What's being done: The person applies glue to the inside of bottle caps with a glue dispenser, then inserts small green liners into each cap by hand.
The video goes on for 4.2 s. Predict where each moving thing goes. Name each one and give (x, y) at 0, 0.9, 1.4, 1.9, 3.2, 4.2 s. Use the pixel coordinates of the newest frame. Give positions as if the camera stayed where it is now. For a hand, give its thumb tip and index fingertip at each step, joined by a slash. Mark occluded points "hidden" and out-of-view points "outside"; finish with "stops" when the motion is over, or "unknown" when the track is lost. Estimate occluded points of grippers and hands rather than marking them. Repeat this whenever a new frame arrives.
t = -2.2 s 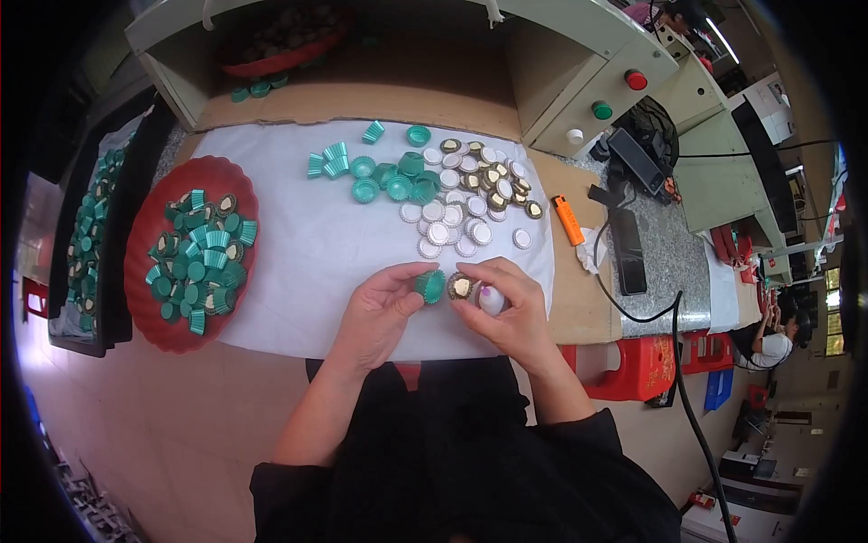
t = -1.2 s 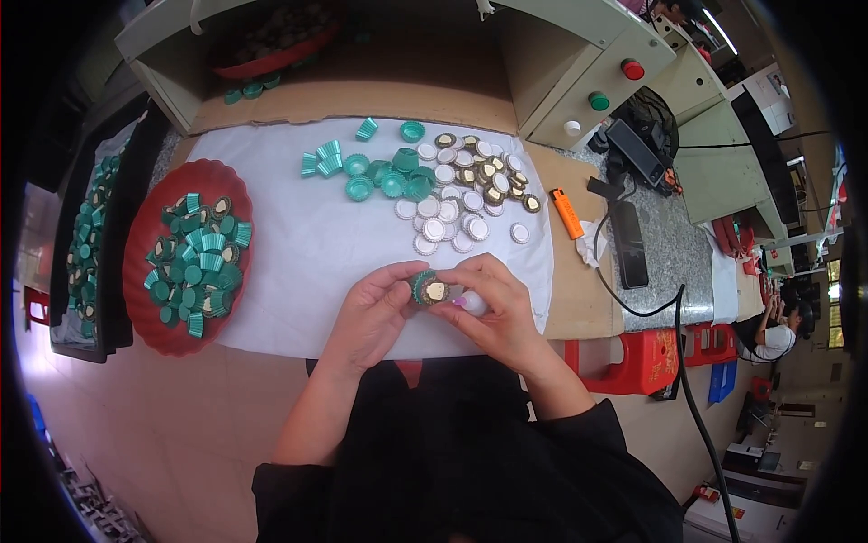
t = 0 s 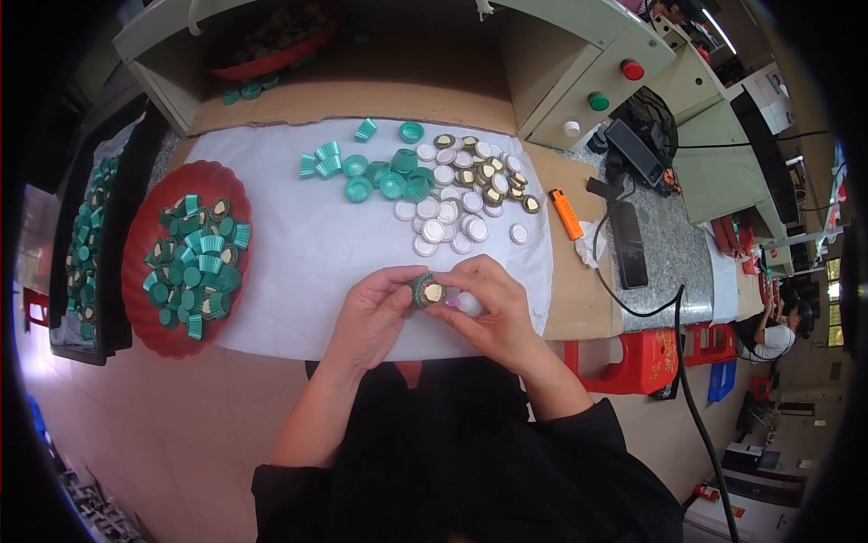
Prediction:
small glue bottle with purple nozzle: (465, 303) (463, 289) (461, 278) (455, 276) (481, 278) (475, 277)
green fluted cap: (422, 289) (412, 276) (412, 272) (410, 271) (325, 257) hidden
brown and cream disc insert: (431, 292) (413, 282) (413, 278) (410, 276) (328, 263) hidden
green fluted cap: (357, 190) (357, 190) (357, 190) (357, 190) (357, 190) (388, 279)
left hand: (408, 292)/(425, 272) (417, 283)/(415, 259) (416, 281)/(413, 265) (407, 279)/(409, 261) (328, 263)/(307, 237) (392, 297)/(381, 253)
right hand: (438, 312)/(439, 280) (429, 298)/(432, 277) (433, 280)/(426, 271) (427, 277)/(420, 268) (452, 286)/(446, 277) (484, 279)/(480, 253)

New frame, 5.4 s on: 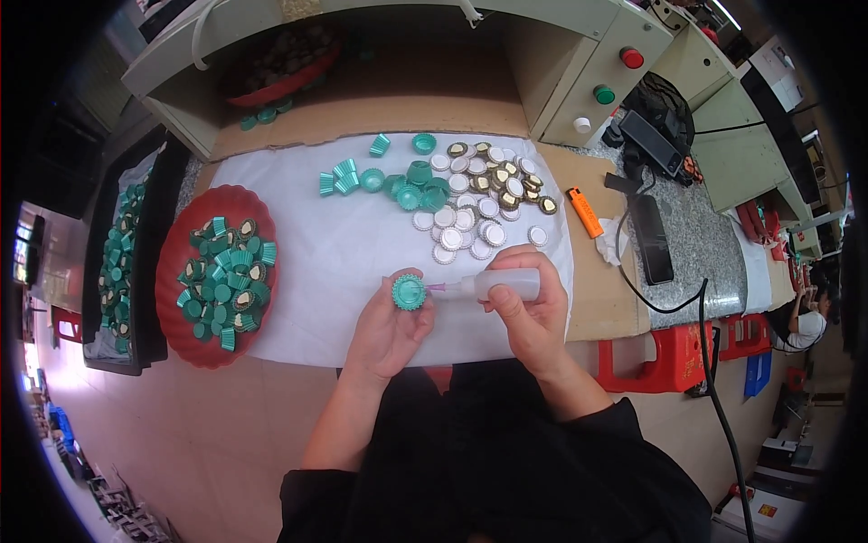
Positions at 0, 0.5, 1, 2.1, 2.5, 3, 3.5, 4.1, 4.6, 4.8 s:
small glue bottle with purple nozzle: (499, 285) (481, 295) (473, 294) (485, 285) (482, 275) (536, 251) (566, 239) (532, 258) (517, 264) (531, 267)
green fluted cap: (410, 292) (413, 285) (414, 285) (421, 290) (417, 290) (419, 289) (418, 291) (418, 293) (423, 293) (432, 293)
brown and cream disc insert: (537, 236) (537, 236) (537, 236) (537, 236) (537, 236) (537, 235) (537, 235) (502, 270) stops
left hand: (388, 282)/(419, 275) (389, 275)/(418, 269) (388, 278)/(419, 270) (398, 279)/(426, 273) (396, 280)/(425, 272) (395, 283)/(422, 273) (395, 284)/(421, 275) (396, 285)/(421, 276) (400, 288)/(422, 274) (412, 291)/(432, 276)
right hand: (492, 295)/(500, 270) (462, 307)/(483, 279) (457, 306)/(476, 277) (465, 298)/(476, 275) (462, 284)/(478, 263) (538, 258)/(532, 227) (549, 247)/(556, 230) (516, 265)/(517, 270) (505, 286)/(511, 262) (503, 290)/(510, 264)

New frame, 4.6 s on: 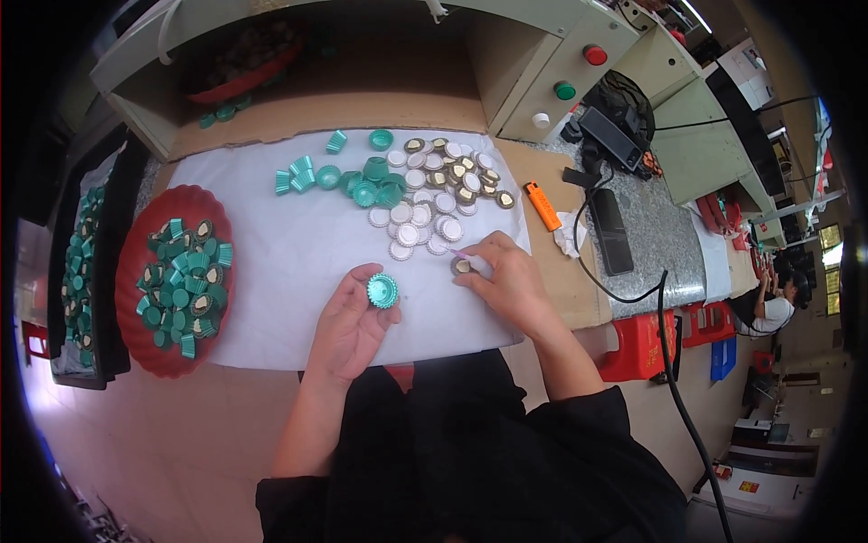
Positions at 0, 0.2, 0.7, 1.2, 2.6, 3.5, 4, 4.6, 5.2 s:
small glue bottle with purple nozzle: (477, 259) (492, 262) (449, 306) (444, 304) (434, 305) (446, 276) (448, 292) (448, 292) (451, 282)
green fluted cap: (382, 291) (393, 290) (396, 294) (399, 294) (400, 300) (401, 279) (410, 280) (410, 279) (401, 283)
brown and cream disc insert: (461, 266) (462, 267) (410, 297) (408, 297) (405, 303) (405, 283) (418, 278) (417, 277) (404, 285)
left hand: (359, 286)/(381, 272) (371, 289)/(391, 273) (378, 294)/(397, 274) (379, 294)/(399, 276) (403, 300)/(406, 281) (403, 291)/(398, 267) (426, 300)/(409, 263) (427, 299)/(409, 264) (412, 297)/(407, 267)
right hand: (465, 282)/(470, 258) (464, 285)/(471, 260) (416, 315)/(421, 279) (413, 315)/(420, 282) (416, 316)/(414, 284) (418, 279)/(415, 278) (433, 274)/(425, 280) (433, 272)/(427, 276) (422, 282)/(418, 276)

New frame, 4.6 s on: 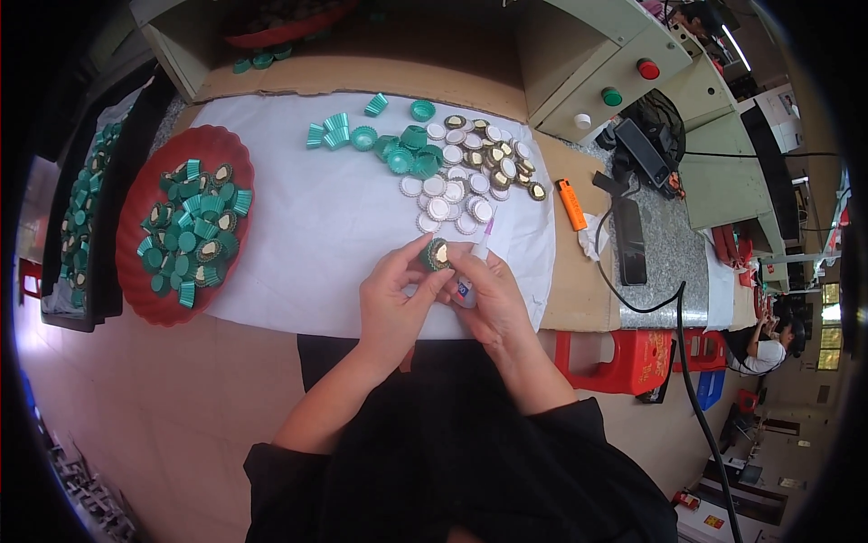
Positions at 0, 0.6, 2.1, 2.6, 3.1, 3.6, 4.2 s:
small glue bottle with purple nozzle: (469, 273) (474, 263) (459, 258) (454, 255) (462, 256) (469, 256) (465, 267)
green fluted cap: (433, 254) (423, 256) (418, 253) (416, 253) (413, 243) (421, 249) (221, 218)
brown and cream disc insert: (441, 252) (427, 259) (419, 258) (416, 250) (413, 241) (422, 249) hidden
left hand: (446, 276)/(433, 238) (433, 272)/(431, 241) (414, 260)/(419, 249) (412, 254)/(416, 247) (406, 251)/(418, 234) (417, 265)/(415, 236) (227, 218)/(211, 203)
right hand: (458, 250)/(450, 253) (446, 258)/(441, 252) (429, 260)/(436, 259) (427, 257)/(434, 256) (435, 252)/(430, 243) (440, 257)/(432, 246) (465, 252)/(445, 245)

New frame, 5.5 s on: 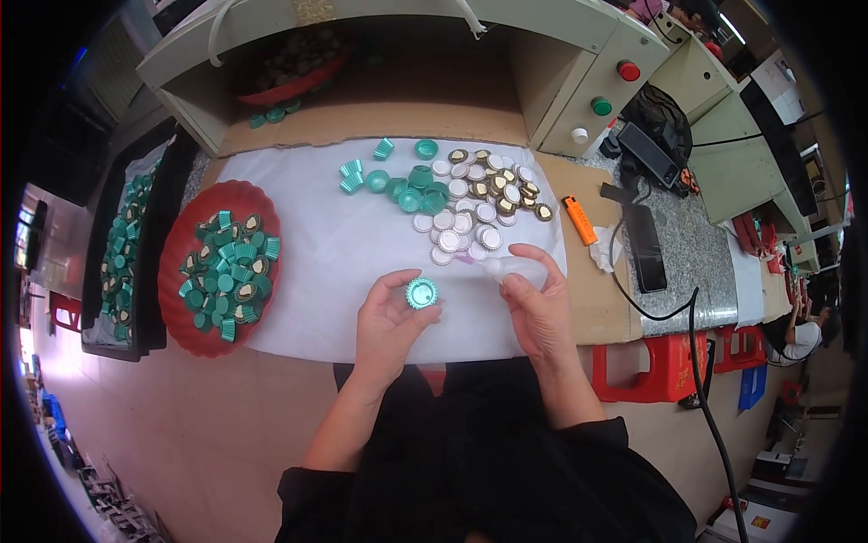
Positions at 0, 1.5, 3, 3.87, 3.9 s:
small glue bottle with purple nozzle: (510, 271) (492, 283) (537, 251) (528, 248) (533, 244)
left hand: (438, 316)/(423, 278) (415, 286)/(425, 265) stops
right hand: (508, 279)/(512, 254) (478, 292)/(495, 266) (536, 253)/(537, 228) (513, 257)/(515, 249) (516, 250)/(518, 241)

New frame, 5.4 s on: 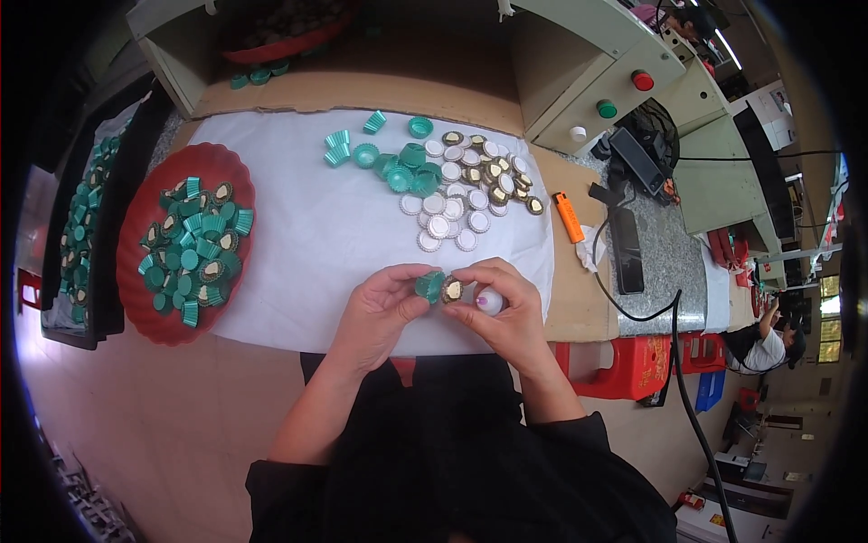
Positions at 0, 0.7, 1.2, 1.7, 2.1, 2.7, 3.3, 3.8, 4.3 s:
small glue bottle with purple nozzle: (490, 301) (478, 304) (475, 303) (470, 307) (461, 314) (472, 289) (466, 278) (469, 274) (480, 276)
green fluted cap: (430, 286) (428, 286) (428, 287) (428, 291) (430, 289) (424, 279) (420, 276) (420, 268) (411, 269)
brown and cream disc insert: (453, 289) (444, 290) (443, 291) (440, 293) (439, 293) (429, 285) (427, 282) (425, 268) (417, 269)
left hand: (427, 303)/(429, 268) (414, 291)/(430, 268) (417, 294)/(430, 270) (422, 297)/(435, 274) (428, 295)/(435, 273) (423, 282)/(429, 264) (417, 277)/(421, 261) (410, 265)/(417, 255) (423, 273)/(414, 251)
right hand: (454, 312)/(459, 277) (444, 311)/(452, 275) (441, 311)/(451, 277) (446, 313)/(447, 280) (453, 317)/(444, 284) (436, 286)/(435, 271) (436, 279)/(431, 271) (441, 274)/(433, 261) (451, 278)/(442, 270)

